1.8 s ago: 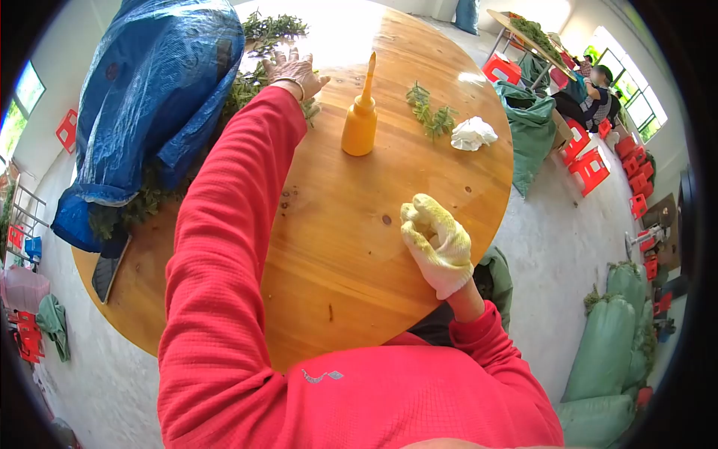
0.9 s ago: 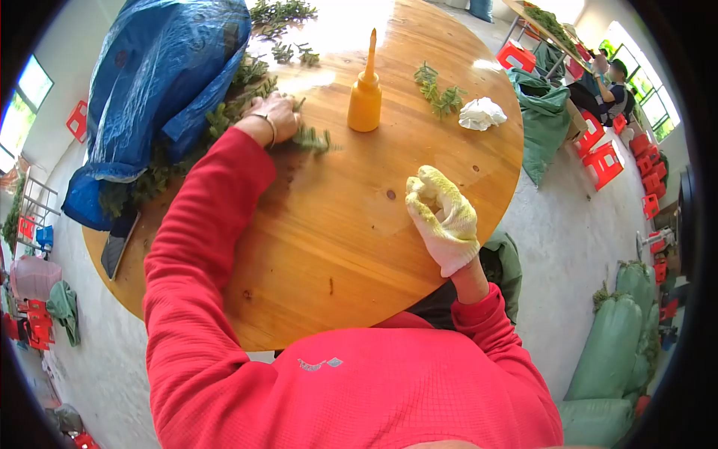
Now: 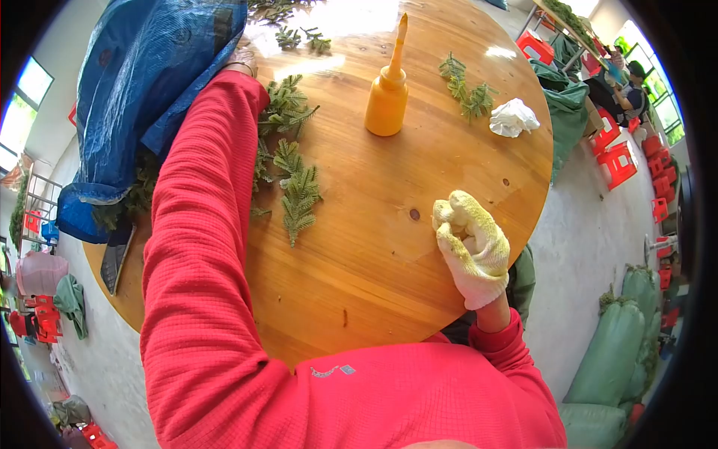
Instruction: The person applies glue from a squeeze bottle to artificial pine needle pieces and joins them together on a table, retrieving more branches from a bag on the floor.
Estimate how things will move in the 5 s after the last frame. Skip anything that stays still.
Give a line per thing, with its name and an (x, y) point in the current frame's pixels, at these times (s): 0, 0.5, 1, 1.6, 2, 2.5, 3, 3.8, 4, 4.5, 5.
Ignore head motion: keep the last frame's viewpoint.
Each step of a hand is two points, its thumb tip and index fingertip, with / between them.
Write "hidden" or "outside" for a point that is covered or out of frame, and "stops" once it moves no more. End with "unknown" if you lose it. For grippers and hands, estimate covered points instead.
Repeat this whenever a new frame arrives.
orange glue squeeze bottle: (387, 99) (387, 99) (387, 99) (387, 99) (387, 99) (387, 99) (387, 99) (387, 99) (383, 88) (415, 110) (505, 218)
bunch of artificial pine branches: (285, 109) (295, 135) (260, 124) stops
small artificial pine piece: (288, 38) (288, 38) (271, 18) hidden hidden hidden hidden hidden hidden hidden hidden
left hand: (269, 59)/(266, 59) (257, 105)/(255, 104) (326, 37)/(314, 27) (294, 62)/(292, 56) (302, 72)/(299, 63) (300, 126)/(302, 89) (292, 275)/(289, 244) (405, 82)/(355, 39) (392, 55)/(371, 39) (413, 61)/(404, 67) (511, 265)/(503, 225)
right hand: (437, 236)/(453, 195) (436, 236)/(451, 196) (437, 236)/(452, 197) (438, 233)/(450, 197) (436, 227)/(448, 193) (439, 225)/(455, 191) (431, 232)/(458, 188) (543, 224)/(513, 227) (536, 228)/(505, 225) (505, 239)/(464, 226) (550, 254)/(484, 202)

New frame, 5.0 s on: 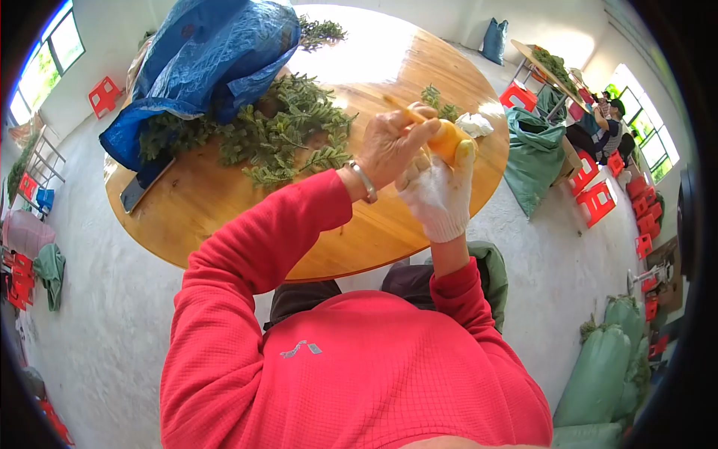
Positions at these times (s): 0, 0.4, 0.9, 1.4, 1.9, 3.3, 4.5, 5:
orange glue squeeze bottle: (444, 137) (445, 148) (454, 161) (454, 162) (453, 163) (452, 164) (449, 161) (446, 165)
flat artificial pine sprig: (328, 157) (328, 157) (328, 157) (348, 156) (358, 170) hidden (377, 192) (379, 200)
short artificial pine sprig: hidden hidden hidden hidden (265, 205) hidden (243, 194) (243, 194)
left hand: (437, 124)/(436, 124) (424, 162)/(424, 137) (311, 167)/(327, 142) (344, 141)/(337, 140) (342, 174)/(331, 182) (353, 187)/(367, 183) (364, 201)/(380, 171) (365, 211)/(379, 187)
right hand: (472, 145)/(431, 127) (475, 144)/(442, 130) (474, 148)/(453, 146) (472, 150)/(449, 145) (472, 151)/(452, 148) (473, 151)/(458, 151) (467, 146)/(448, 145) (461, 134)/(455, 123)

